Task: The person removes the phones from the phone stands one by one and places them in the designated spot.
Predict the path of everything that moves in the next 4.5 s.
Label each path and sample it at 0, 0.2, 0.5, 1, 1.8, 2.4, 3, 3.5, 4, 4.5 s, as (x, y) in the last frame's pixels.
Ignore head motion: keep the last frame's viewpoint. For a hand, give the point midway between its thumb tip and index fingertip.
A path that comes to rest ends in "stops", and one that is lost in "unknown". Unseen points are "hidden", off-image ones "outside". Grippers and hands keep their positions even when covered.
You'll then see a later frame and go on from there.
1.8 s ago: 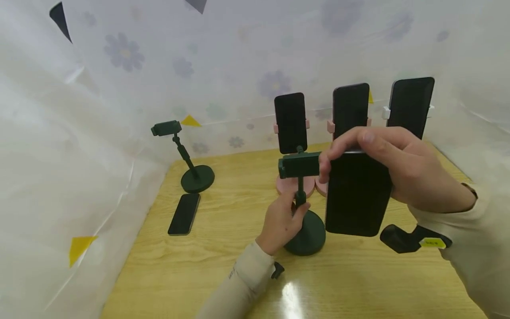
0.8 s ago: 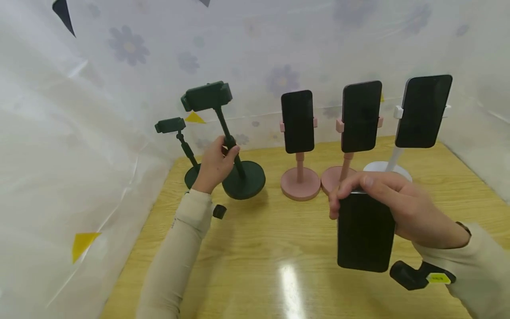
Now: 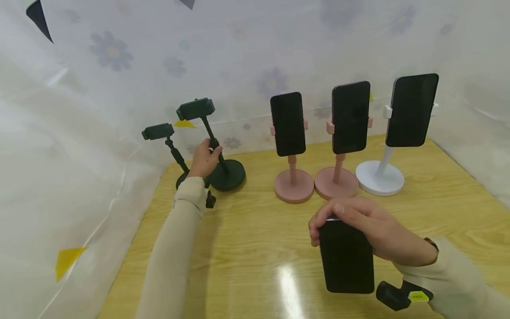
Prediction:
black phone with silver edge: (347, 256) (346, 259) (343, 261) (339, 253) (329, 224) (323, 219) (320, 218) (267, 211) (218, 209) (217, 212)
left hand: (222, 146) (221, 147) (221, 148) (211, 152) (284, 220) (321, 225) (320, 224) (268, 223) (223, 220) (223, 222)
right hand: (329, 216) (325, 221) (323, 223) (325, 214) (337, 181) (333, 178) (330, 178) (306, 181) (311, 188) (318, 195)

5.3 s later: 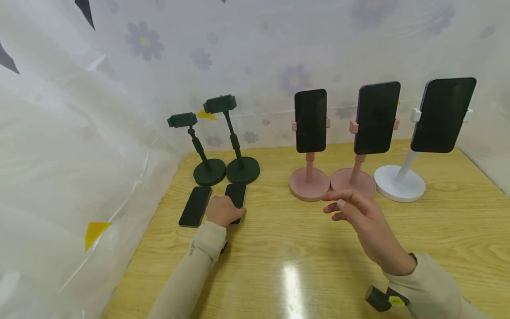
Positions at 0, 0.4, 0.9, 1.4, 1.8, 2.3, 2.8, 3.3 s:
left hand: (240, 214) (241, 215) (239, 200) (276, 181) (296, 169) (318, 161) (326, 153) (321, 154)
right hand: (335, 199) (335, 202) (337, 203) (344, 201) (349, 202) (348, 206) (361, 208) (360, 210)

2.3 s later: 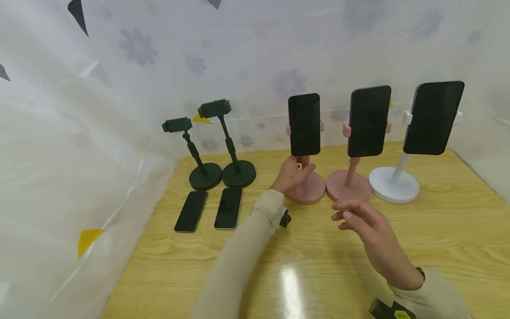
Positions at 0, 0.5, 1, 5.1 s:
pink phone stand: (304, 160) (307, 159) (308, 159) (303, 201)
black phone with purple edge: (304, 125) (304, 125) (306, 123) (298, 162)
left hand: (313, 164) (320, 155) (316, 157) (315, 202)
right hand: (342, 209) (355, 211) (354, 212) (287, 132)

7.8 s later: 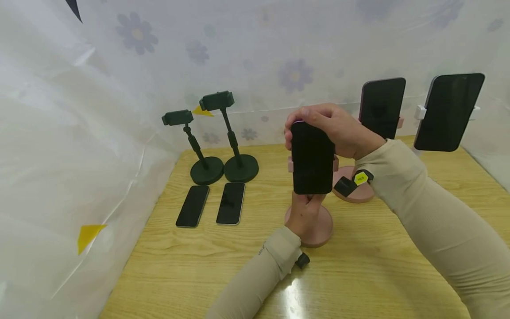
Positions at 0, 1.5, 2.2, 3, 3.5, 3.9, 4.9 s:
right hand: (294, 123) (297, 119) (298, 120) (297, 120) (296, 118) (295, 117) (296, 111)

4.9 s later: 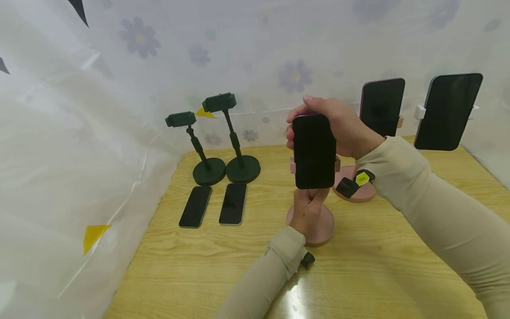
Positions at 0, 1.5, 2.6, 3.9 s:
black phone with purple edge: (314, 152) (315, 145) (314, 141) (316, 131)
right hand: (297, 111) (299, 105) (297, 100) (299, 88)

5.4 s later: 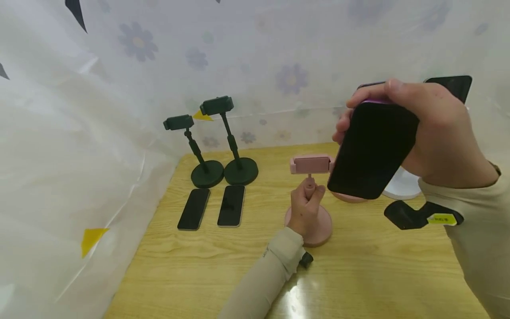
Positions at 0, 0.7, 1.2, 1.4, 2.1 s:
pink phone stand: (310, 195) (309, 195) (309, 195) (309, 195) (291, 171)
black phone with purple edge: (372, 150) (380, 184) (381, 207) (379, 214) (370, 229)
left hand: (320, 191) (322, 192) (319, 194) (318, 196) (298, 168)
right hand: (370, 97) (374, 140) (376, 166) (371, 174) (359, 191)

